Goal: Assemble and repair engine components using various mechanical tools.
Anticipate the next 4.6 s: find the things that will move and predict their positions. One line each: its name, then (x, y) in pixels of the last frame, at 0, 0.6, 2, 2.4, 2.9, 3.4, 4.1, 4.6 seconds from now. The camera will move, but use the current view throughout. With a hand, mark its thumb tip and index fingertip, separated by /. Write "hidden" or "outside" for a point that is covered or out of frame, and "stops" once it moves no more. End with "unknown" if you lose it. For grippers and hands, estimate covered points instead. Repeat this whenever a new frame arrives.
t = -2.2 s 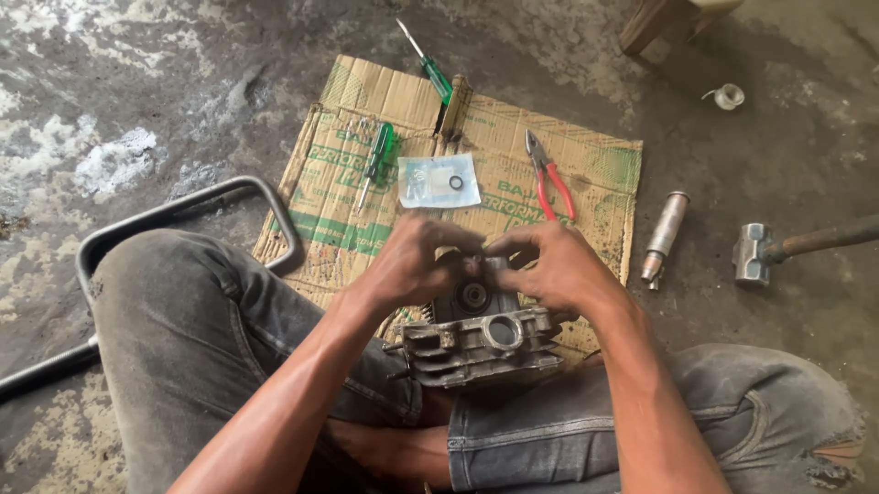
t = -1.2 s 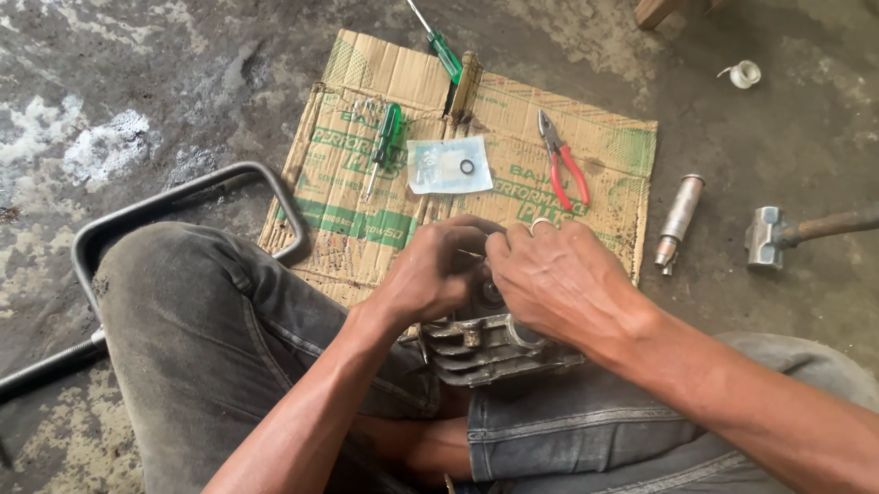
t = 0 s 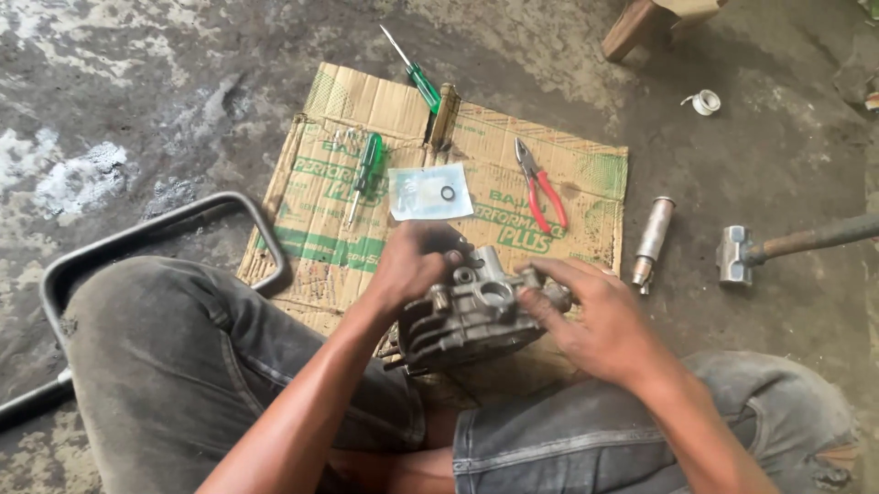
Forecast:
cylindrical steel punch: (652, 239) (652, 239) (548, 188) (558, 177) (503, 162) (488, 173) (457, 161) (466, 168)
left hand: (453, 255)/(468, 248) (463, 243)/(470, 232) (458, 238)/(464, 242) (463, 245)/(471, 237) (464, 246)/(468, 221) (461, 247)/(459, 237) (508, 123)/(481, 139) (510, 180)/(486, 169)
right hand: (518, 299)/(524, 266) (505, 324)/(515, 246) (548, 213)/(556, 195) (570, 184)/(559, 193) (477, 212)/(474, 196) (477, 225)/(454, 201) (485, 222)/(471, 204) (509, 234)/(486, 221)

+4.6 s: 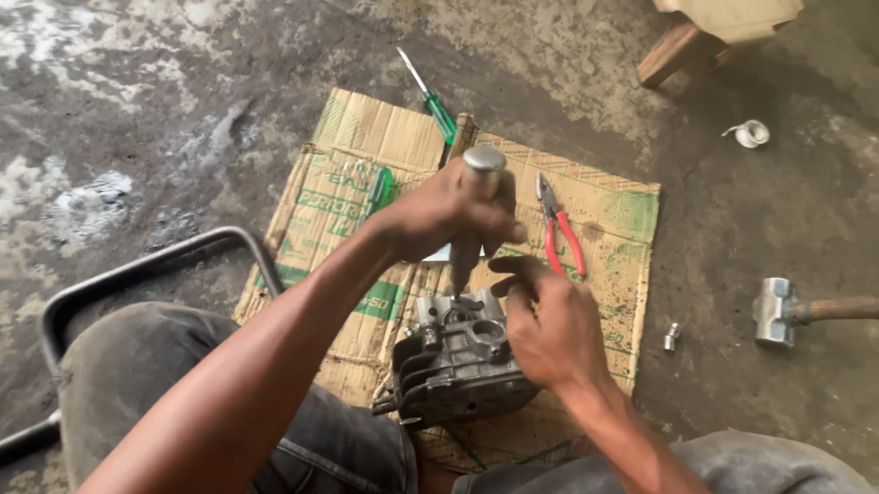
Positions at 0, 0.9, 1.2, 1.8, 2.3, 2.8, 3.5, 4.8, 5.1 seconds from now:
finned engine cylinder head: (464, 360) (462, 358) (474, 362) (476, 376) stops
cylindrical steel punch: (472, 213) (473, 212) (481, 211) (479, 212) (479, 211) (506, 232) (520, 231) (520, 234) (514, 249)
small sledge hammer: (827, 310) (827, 310) (827, 310) (822, 308) (812, 348) (782, 357) (693, 237) (829, 108) (771, 149)
left hand: (520, 232)/(495, 215) (520, 210)/(497, 210) (543, 183)/(503, 201) (514, 211)/(501, 206) (522, 210)/(506, 196) (545, 243)/(540, 229) (567, 243)/(544, 230) (551, 253)/(548, 241) (551, 276)/(553, 251)
right hand: (518, 284)/(495, 265) (530, 279)/(511, 269) (530, 281)/(512, 271) (785, 321)/(796, 306) (769, 346)/(803, 336) (752, 343)/(794, 355) (629, 144)/(616, 205) (661, 132)/(657, 179) (745, 119)/(698, 155)

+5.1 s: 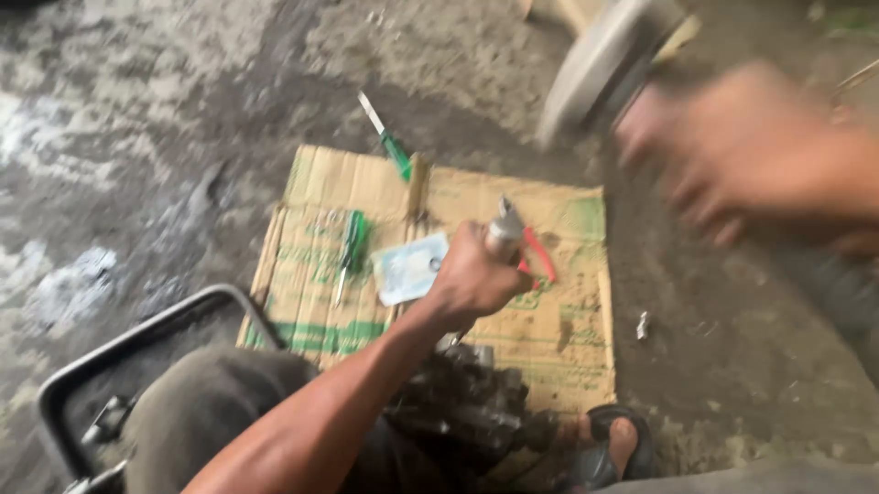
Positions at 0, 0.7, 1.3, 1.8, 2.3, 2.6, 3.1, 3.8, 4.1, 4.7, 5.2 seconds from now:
cylindrical steel punch: (490, 266) (513, 274) (494, 277) (487, 270) (492, 250) (497, 262) (493, 288) (516, 262) (518, 251) (516, 272) (521, 276)
small sledge hammer: (694, 151) (691, 228) (570, 223) (575, 245) (612, 241) (649, 251) (627, 265) (609, 265) (610, 275) (614, 304) (614, 304)
left hand: (529, 287)/(527, 263) (536, 294)/(526, 283) (542, 294)/(533, 275) (517, 250)/(510, 252) (514, 255)/(533, 235) (538, 257)/(538, 247) (517, 295)/(503, 280) (507, 292)/(523, 263) (517, 278)/(525, 255) (501, 302)/(523, 222) (503, 307)/(516, 228)
right hand: (677, 123)/(643, 159) (635, 174)/(658, 236) (514, 218)/(533, 225) (531, 198)/(532, 239) (610, 157)/(616, 220) (527, 225)/(543, 246) (588, 198)/(592, 242) (597, 279)/(611, 262) (550, 176)/(529, 201) (507, 188)/(509, 228) (491, 216)/(509, 228)

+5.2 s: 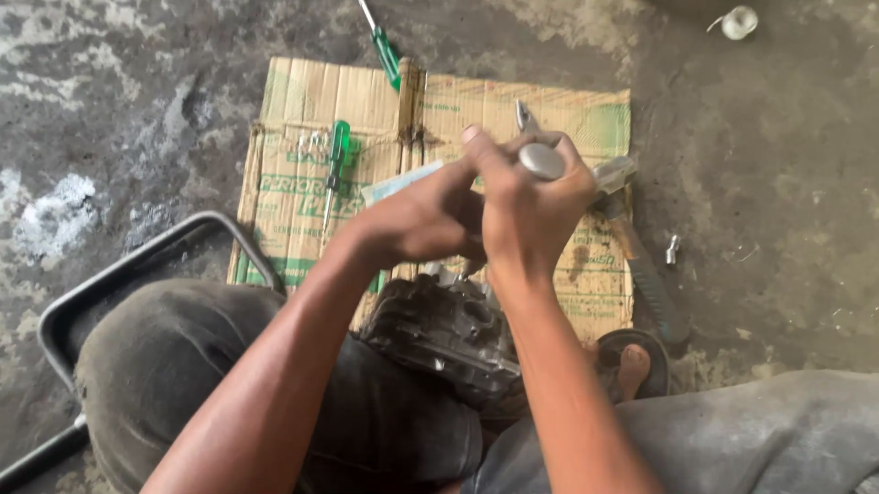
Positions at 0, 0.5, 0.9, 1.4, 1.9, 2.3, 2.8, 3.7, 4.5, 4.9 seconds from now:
finned engine cylinder head: (442, 338) (442, 338) (442, 338) (442, 338) (442, 338) (465, 358) (487, 237) (424, 282) (412, 283) (410, 283)
cylindrical steel punch: (508, 209) (515, 196) (511, 190) (538, 217) (538, 241) (509, 213) stops
left hand: (494, 247)/(511, 150) (487, 231)/(516, 157) (506, 224)/(509, 167) (488, 258)/(510, 228) (498, 222)/(489, 203) (435, 410)/(431, 353) (465, 315)/(418, 246) (359, 282)/(361, 244) (348, 280)/(361, 222) (348, 281)/(362, 217)
right hand: (475, 133)/(499, 149) (492, 143)/(507, 157) (482, 145)/(498, 154) (560, 126)/(573, 143) (573, 217)/(566, 240) (461, 372)/(475, 292) (475, 331)/(492, 187) (503, 254)/(498, 231) (473, 266)/(475, 236) (471, 269)/(468, 241)

